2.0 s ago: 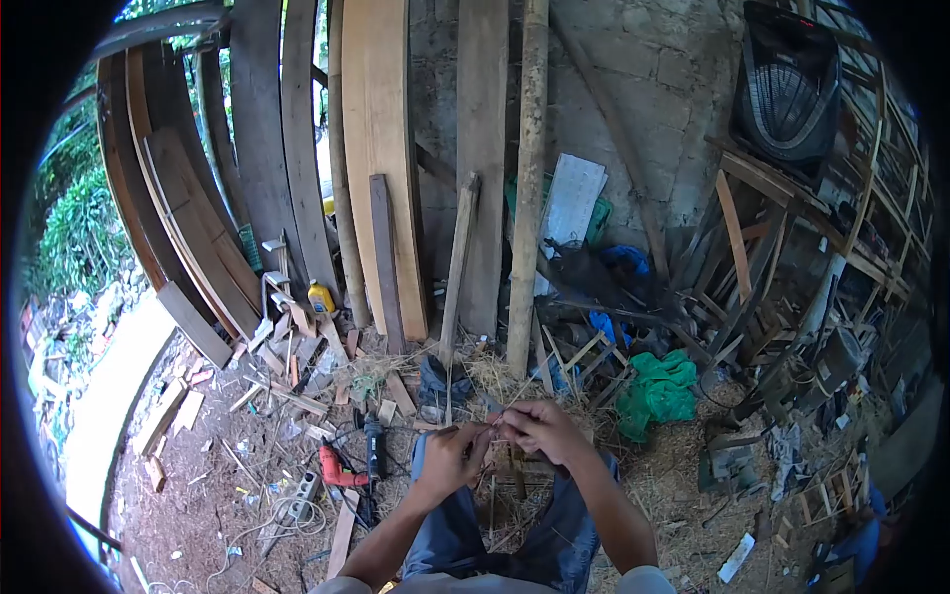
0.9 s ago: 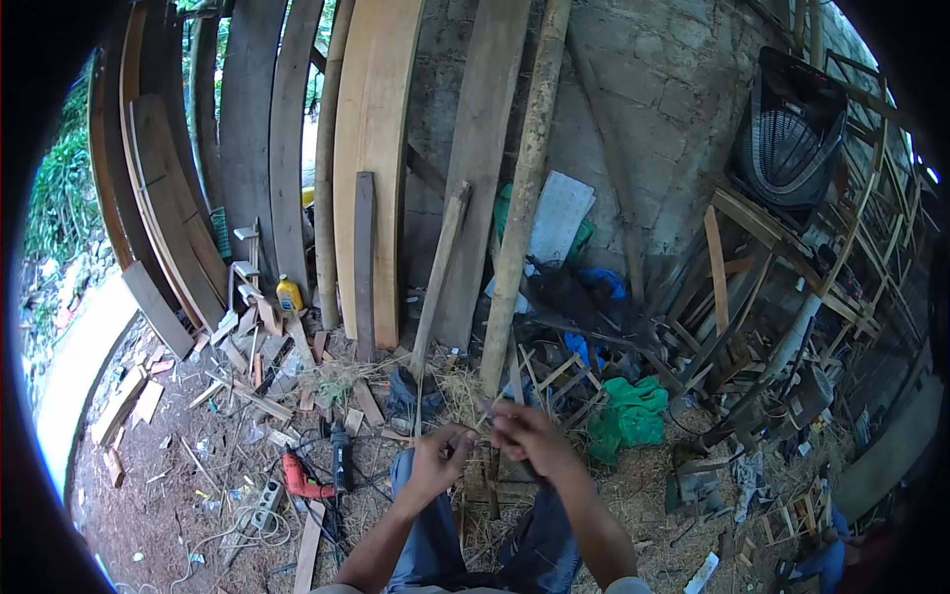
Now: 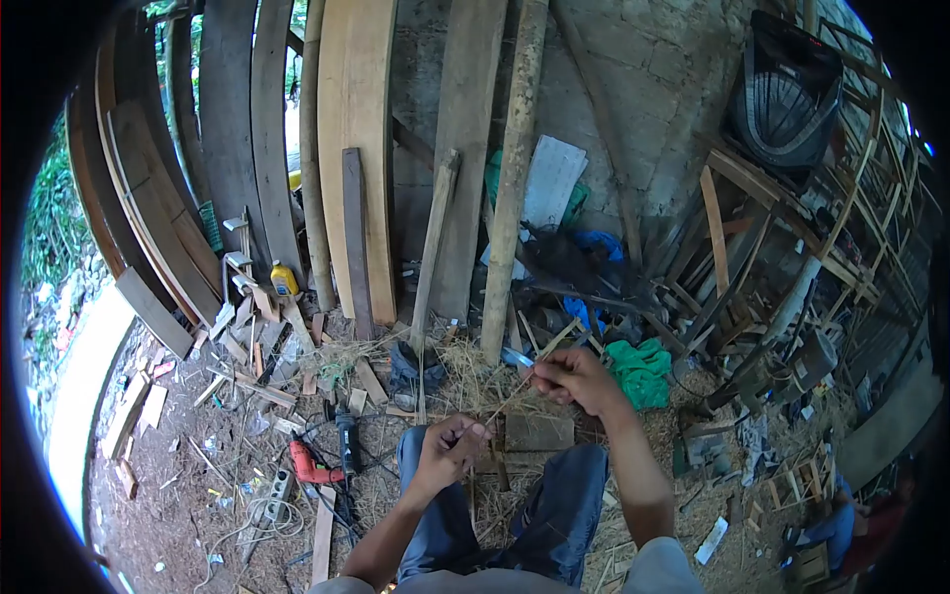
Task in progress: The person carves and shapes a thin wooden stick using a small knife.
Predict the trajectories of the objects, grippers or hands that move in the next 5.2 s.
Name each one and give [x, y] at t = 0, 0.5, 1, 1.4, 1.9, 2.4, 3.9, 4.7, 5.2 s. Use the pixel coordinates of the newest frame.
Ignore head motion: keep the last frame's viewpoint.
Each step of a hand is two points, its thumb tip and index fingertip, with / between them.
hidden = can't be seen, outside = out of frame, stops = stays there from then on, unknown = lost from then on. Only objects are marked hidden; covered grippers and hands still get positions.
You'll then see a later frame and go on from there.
small knife with dark handle: [545, 373] [591, 365] [541, 395] [598, 369] [550, 389] [549, 380] [567, 336] [541, 365] [533, 388]
thin wooden stick: [520, 388] [497, 393] [524, 398] [498, 394] [518, 401] [480, 385] [468, 393] [506, 386] [511, 385]
left hand: [478, 428]/[485, 436] [471, 421]/[477, 432] [496, 425]/[500, 434] [465, 431]/[471, 442] [484, 431]/[485, 444] [452, 425]/[458, 441] [464, 413]/[471, 420] [483, 421]/[482, 419] [488, 415]/[486, 414]
right hand: [539, 368]/[531, 376] [581, 355]/[569, 354] [535, 387]/[527, 394] [593, 356]/[579, 352] [540, 375]/[532, 385] [545, 352]/[524, 353] [548, 318]/[537, 321] [534, 355]/[526, 363] [522, 374]/[507, 374]

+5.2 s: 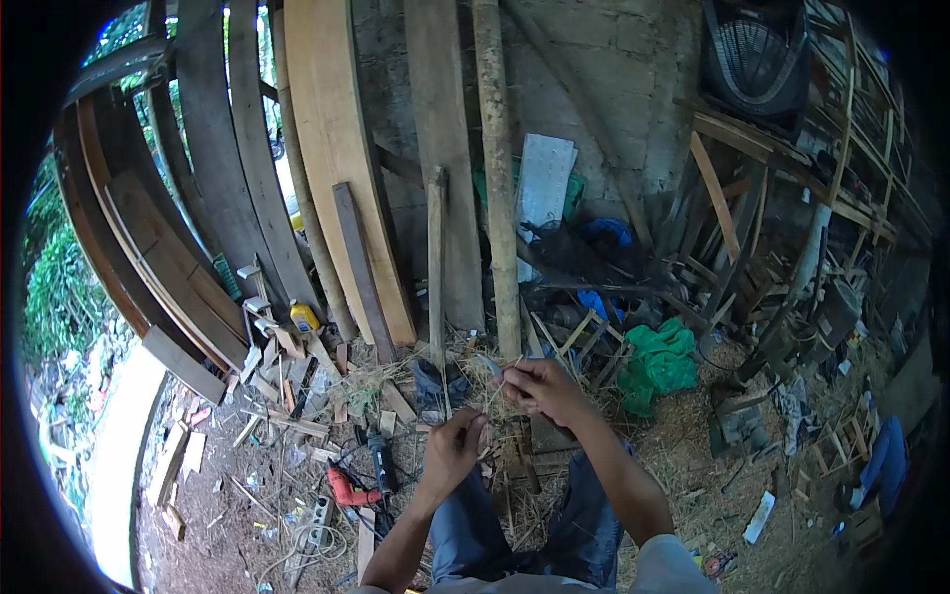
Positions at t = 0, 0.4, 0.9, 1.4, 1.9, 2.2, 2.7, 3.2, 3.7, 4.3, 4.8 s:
small knife with dark handle: [522, 389] [513, 408] [561, 375] [546, 391] [593, 346] [531, 387] [505, 405] [528, 392] [588, 345] [560, 382] [527, 401]
thin wooden stick: [500, 389] [509, 396] [511, 398] [510, 397] [469, 406] [473, 399] [483, 405] [489, 404] [482, 417] [499, 413] [507, 418]
left hand: [481, 421]/[479, 420] [486, 427]/[485, 424] [482, 434]/[483, 432] [484, 428]/[485, 424] [439, 438]/[441, 435] [449, 433]/[448, 429] [468, 445]/[465, 440] [470, 440]/[468, 439] [460, 457]/[459, 453] [478, 452]/[476, 449] [485, 452]/[487, 450]
right hand: [508, 377]/[496, 379] [504, 401]/[496, 408] [550, 360]/[540, 367] [530, 370]/[516, 376] [578, 323]/[566, 334] [517, 367]/[505, 366] [493, 392]/[479, 396] [518, 374]/[508, 377] [565, 335]/[555, 348] [539, 357]/[531, 370] [516, 389]/[505, 401]

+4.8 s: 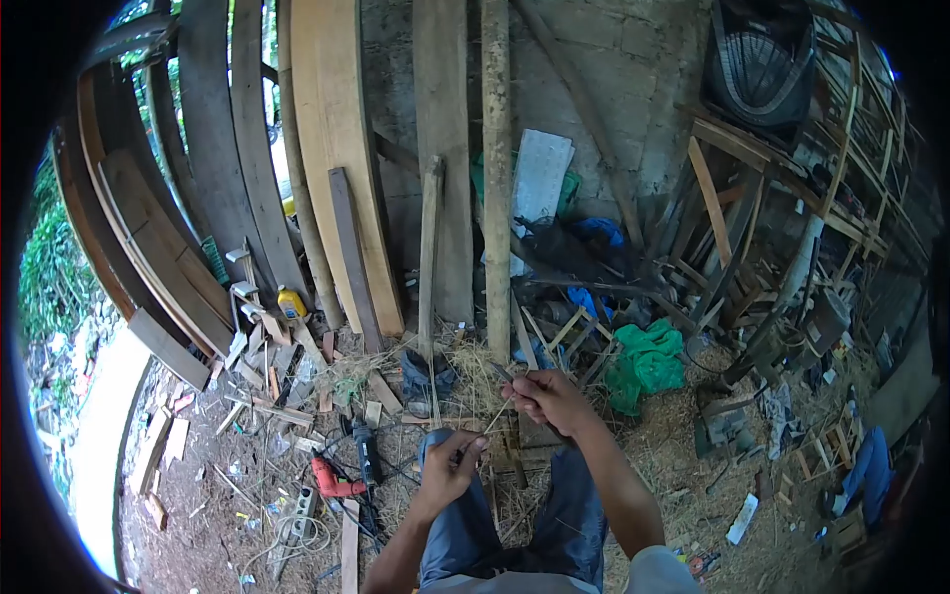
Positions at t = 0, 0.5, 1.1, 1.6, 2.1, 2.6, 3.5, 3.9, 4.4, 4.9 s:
small knife with dark handle: [525, 392] [585, 350] [537, 396] [519, 398] [546, 379] [550, 379] [540, 356] [507, 364] [562, 301] [507, 371]
thin wooden stick: [505, 408] [488, 413] [509, 407] [496, 406] [464, 372] [479, 328] [494, 361] [507, 306] [510, 359] [513, 320]
left hand: [482, 443]/[484, 441] [468, 444]/[471, 448] [492, 429]/[493, 433] [485, 425]/[485, 429] [465, 384]/[472, 384] [464, 311]/[465, 307] [476, 369]/[480, 366] [483, 383]/[490, 380] [480, 418]/[485, 424] [481, 392]/[490, 395]
right hand: [515, 380]/[502, 391] [585, 335]/[573, 342] [526, 380]/[513, 389] [506, 385]/[498, 398] [533, 351]/[529, 361] [527, 377]/[527, 378] [535, 353]/[532, 343] [496, 361]/[483, 361] [549, 297]/[539, 305] [495, 369]/[484, 373]

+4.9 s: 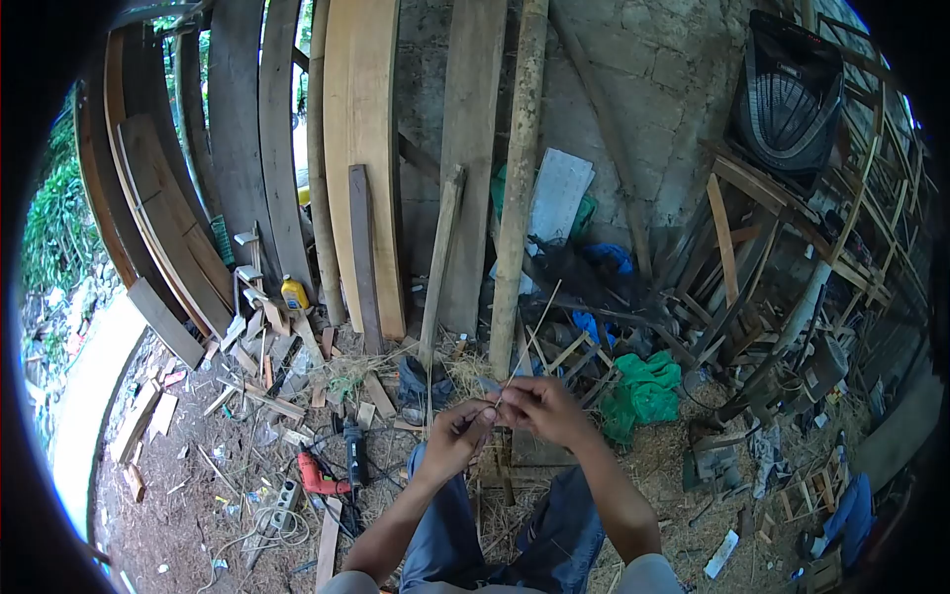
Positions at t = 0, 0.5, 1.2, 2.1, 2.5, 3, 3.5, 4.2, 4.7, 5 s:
small knife with dark handle: [518, 395] [528, 396] [615, 348] [545, 413] [555, 438] [544, 450] [539, 446] [528, 452] stops
thin wooden stick: [528, 345] [545, 345] [534, 409] [482, 352] [512, 399] [500, 411] [506, 413] [503, 415] [495, 416] [494, 416]
left hand: [490, 414]/[497, 417] [505, 415]/[511, 419] [494, 451]/[494, 452] [518, 395]/[522, 395] [521, 402]/[520, 400] [527, 420]/[525, 422] [525, 428]/[524, 426] stops
right hand: [507, 393]/[494, 395] [515, 396]/[507, 400] [610, 325]/[600, 339] [528, 403]/[529, 404] [547, 416]/[544, 426] [540, 450]/[543, 448] [532, 454]/[539, 449] [528, 454]/[532, 459] stops

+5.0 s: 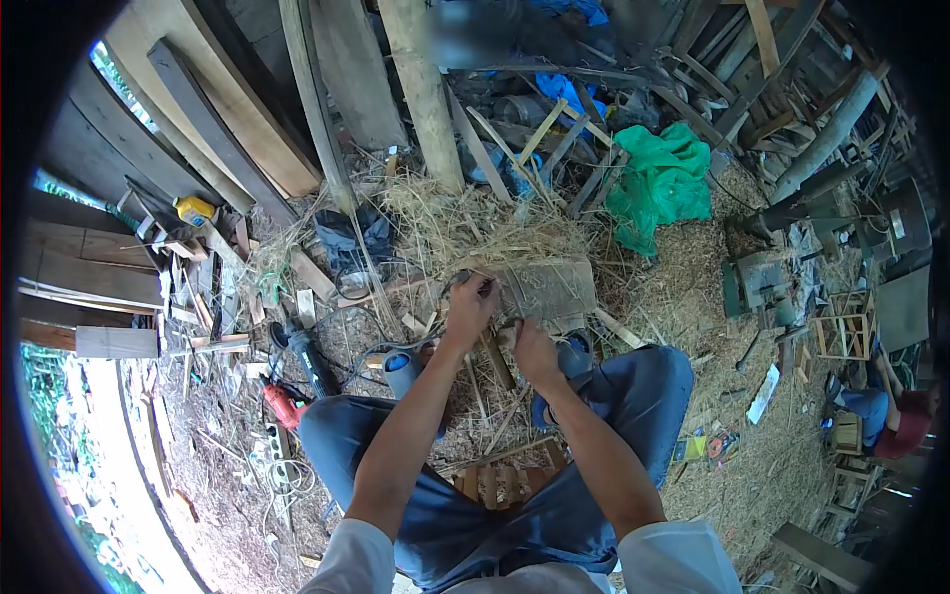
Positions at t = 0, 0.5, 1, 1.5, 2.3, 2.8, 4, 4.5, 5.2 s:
small knife with dark handle: [518, 312] [521, 315] [523, 321] [538, 229] [534, 206] [498, 240] [542, 266] [474, 291] [466, 307]
thin wooden stick: [439, 275] [436, 281] [414, 234] [413, 190] [399, 259] [434, 366] [426, 376] [403, 347] [421, 335]
left hand: [497, 282]/[494, 277] [493, 283]/[491, 281] [466, 264]/[461, 262] [451, 209]/[452, 203] [433, 240]/[458, 234] [442, 337]/[452, 322] [438, 352]/[446, 351] [428, 323]/[433, 325] [430, 307]/[441, 308]
right hand: [518, 327]/[527, 331] [527, 330]/[535, 321] [524, 329]/[532, 329] [527, 230]/[524, 229] [516, 217]/[515, 225] [488, 255]/[474, 246] [525, 262]/[524, 250] [490, 299]/[490, 285] [481, 315]/[479, 301]

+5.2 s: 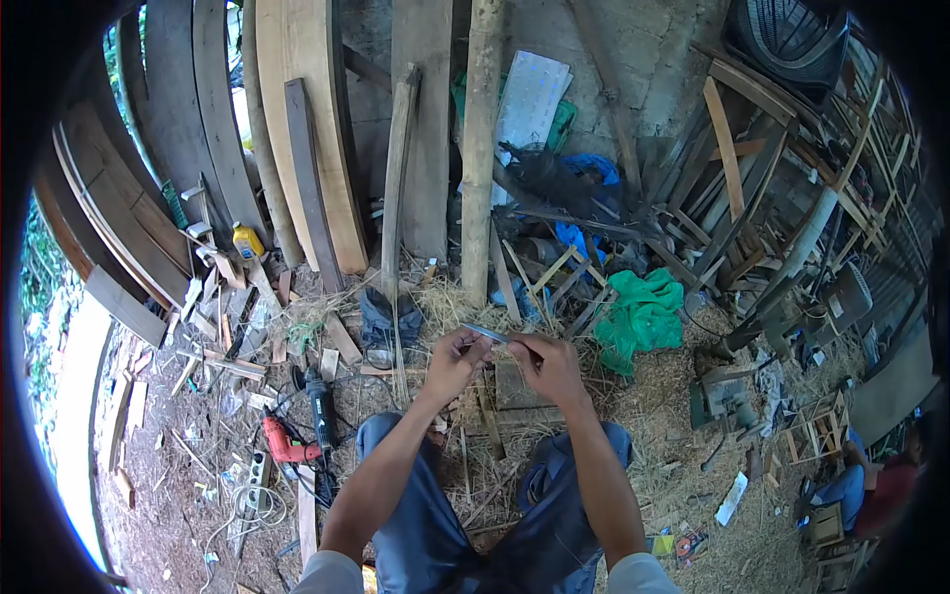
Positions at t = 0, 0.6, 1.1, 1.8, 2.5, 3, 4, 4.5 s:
small knife with dark handle: [508, 342] [567, 327] [547, 326] [533, 334] [546, 323] [512, 333] [567, 330] [562, 341]
thin wooden stick: [475, 356] [484, 345] [493, 348] [486, 345] [485, 342] [482, 341] [494, 350] [504, 356]
right hand: [517, 346]/[515, 341] [560, 318]/[555, 316] [537, 325]/[527, 321] [529, 336]/[528, 334] [538, 319]/[539, 312] [514, 337]/[516, 331] [555, 323]/[557, 325] [554, 337]/[547, 341]

